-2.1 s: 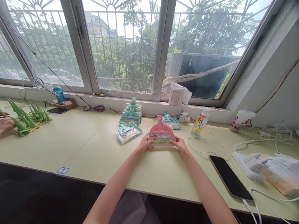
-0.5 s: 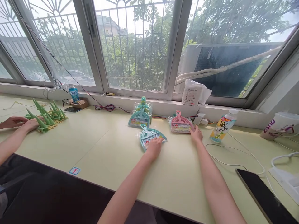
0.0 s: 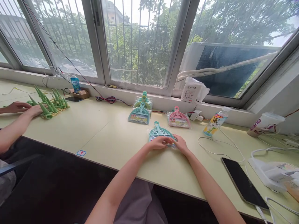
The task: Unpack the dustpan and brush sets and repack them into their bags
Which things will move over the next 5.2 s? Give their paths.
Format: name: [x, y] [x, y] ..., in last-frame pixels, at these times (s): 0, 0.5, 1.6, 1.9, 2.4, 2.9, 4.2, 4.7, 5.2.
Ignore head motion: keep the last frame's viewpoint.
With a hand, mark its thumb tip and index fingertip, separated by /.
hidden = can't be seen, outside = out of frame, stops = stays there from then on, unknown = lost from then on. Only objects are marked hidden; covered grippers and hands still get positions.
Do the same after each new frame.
teal dustpan: [161, 134] [169, 129] [163, 125] [164, 125] [171, 126] [168, 129] [177, 128] [166, 131] [170, 138]
teal hand brush: [161, 134] [169, 129] [163, 126] [164, 126] [171, 128] [168, 130] [176, 129] [166, 132] [170, 139]
clear plastic bag: [161, 134] [169, 130] [164, 127] [165, 126] [172, 127] [168, 129] [132, 129] stops
colorful paper label card: [159, 135] [170, 137] [165, 131] [167, 131] [175, 134] [173, 135] [180, 134] [198, 134] hidden
left hand: [166, 146]/[174, 144] [162, 128]/[158, 125] [155, 125]/[154, 123] [158, 126]/[156, 122] [162, 127]/[163, 126] [153, 121]/[156, 123] [149, 121]/[143, 114] [158, 125]/[159, 125] [162, 129]/[164, 131]
right hand: [170, 137]/[170, 137] [179, 131]/[178, 128] [169, 136]/[167, 138] [171, 133]/[169, 138] [176, 131]/[180, 130] [175, 132]/[177, 129] [183, 130]/[185, 130] [200, 135]/[193, 133] unknown

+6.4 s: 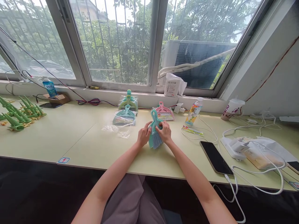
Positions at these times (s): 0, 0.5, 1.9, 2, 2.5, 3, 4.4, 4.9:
teal dustpan: [155, 133] [148, 123] [149, 135] [151, 135] [162, 139] [161, 140] [158, 136] [156, 131]
teal hand brush: [156, 133] [169, 127] [166, 137] [164, 139] [161, 141] [161, 142] [159, 138] [156, 132]
left hand: [151, 127]/[152, 122] [138, 121]/[139, 119] [140, 128]/[140, 131] [143, 129]/[142, 132] [150, 134]/[151, 132] [146, 133]/[151, 133] [150, 128]/[151, 120] [152, 128]/[150, 125]
right hand: [156, 126]/[159, 127] [168, 121]/[168, 125] [164, 130]/[166, 130] [163, 131]/[164, 131] [156, 133]/[157, 134] [154, 135]/[156, 135] [156, 129]/[158, 129] [168, 123]/[168, 125]

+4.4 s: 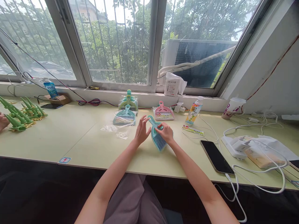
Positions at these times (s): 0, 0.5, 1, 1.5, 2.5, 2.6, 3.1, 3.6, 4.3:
teal dustpan: [158, 136] [156, 131] [152, 127] [151, 127] [150, 122] [150, 122] [154, 122] [158, 122] [157, 122]
teal hand brush: [159, 137] [156, 131] [152, 128] [152, 128] [150, 122] [151, 122] [154, 122] [158, 122] [157, 122]
clear plastic bag: [116, 130] [116, 130] [116, 130] [116, 130] [116, 130] [116, 130] [116, 130] [115, 129] [126, 119]
colorful paper label card: [193, 130] [193, 130] [192, 130] [183, 125] [153, 127] [153, 126] [157, 126] [161, 125] [160, 126]
left hand: [150, 127]/[151, 120] [152, 128]/[150, 125] [149, 126]/[146, 125] [148, 125]/[145, 124] [148, 126]/[144, 122] [148, 125]/[144, 122] [149, 124]/[147, 122] [132, 123]/[130, 122] [134, 125]/[136, 122]
right hand: [156, 128]/[158, 129] [169, 123]/[169, 125] [180, 129]/[179, 129] [175, 125]/[173, 122] [159, 125]/[159, 121] [162, 124]/[165, 121] [158, 125]/[159, 125] [163, 124]/[163, 124] [162, 125]/[162, 125]

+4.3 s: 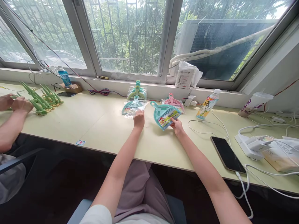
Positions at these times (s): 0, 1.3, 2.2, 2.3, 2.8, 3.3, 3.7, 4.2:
teal dustpan: [165, 114] [162, 120] [167, 111] [166, 111] [164, 113] [165, 111] [164, 111] [166, 112]
teal hand brush: [165, 114] [162, 120] [167, 112] stops
clear plastic bag: [135, 109] [154, 109] [163, 107] [163, 106] [163, 108] [164, 107] [164, 108] [166, 109]
left hand: [142, 116]/[144, 113] [150, 118]/[155, 115] [157, 115]/[159, 115] [154, 112]/[155, 111] [157, 116]/[159, 114] [162, 120]/[154, 109] [160, 119]/[154, 110] [162, 121]/[155, 111]

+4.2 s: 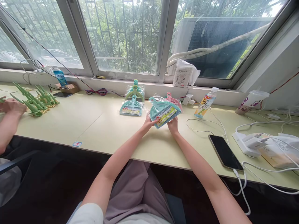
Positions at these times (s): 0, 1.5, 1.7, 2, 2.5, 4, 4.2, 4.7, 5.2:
left hand: [160, 120]/[153, 110] [160, 122]/[156, 112] [160, 122]/[156, 111] [158, 121]/[154, 111] [158, 121]/[153, 110] [157, 118]/[149, 107] [157, 117]/[148, 107] [158, 118]/[150, 108] [159, 121]/[153, 109]
right hand: [165, 118]/[166, 115] [174, 118]/[174, 119] unknown

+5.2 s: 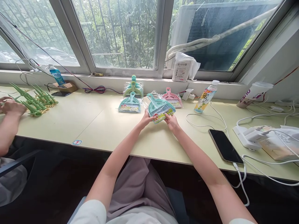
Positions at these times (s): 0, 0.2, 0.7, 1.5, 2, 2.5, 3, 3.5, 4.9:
teal dustpan: [161, 108] [162, 109] [165, 107] [165, 105] [166, 105] [163, 104] [168, 103] [163, 105] [155, 109]
teal hand brush: [161, 109] [162, 109] [165, 108] [165, 107] [166, 106] [163, 105] [168, 104] [163, 107] [155, 110]
clear plastic bag: [160, 106] [161, 107] [164, 106] [165, 105] [166, 104] [163, 102] [168, 102] [163, 105] [155, 109]
colorful paper label card: [164, 115] [164, 115] [168, 114] [166, 115] [168, 114] [165, 111] [170, 110] [165, 112] [159, 114]
left hand: [158, 117]/[152, 105] [158, 114]/[152, 106] [160, 116]/[161, 112] [161, 118]/[154, 106] [160, 118]/[155, 105] [156, 115]/[151, 104] [164, 120]/[158, 107] [158, 115]/[156, 107] [142, 106]/[155, 105]
right hand: [165, 113]/[167, 112] [166, 112]/[168, 112] [169, 111]/[170, 111] [172, 110]/[172, 110] [173, 108]/[172, 108] [170, 109]/[168, 107] [172, 110]/[174, 107] [170, 109]/[170, 107] [163, 112]/[163, 110]

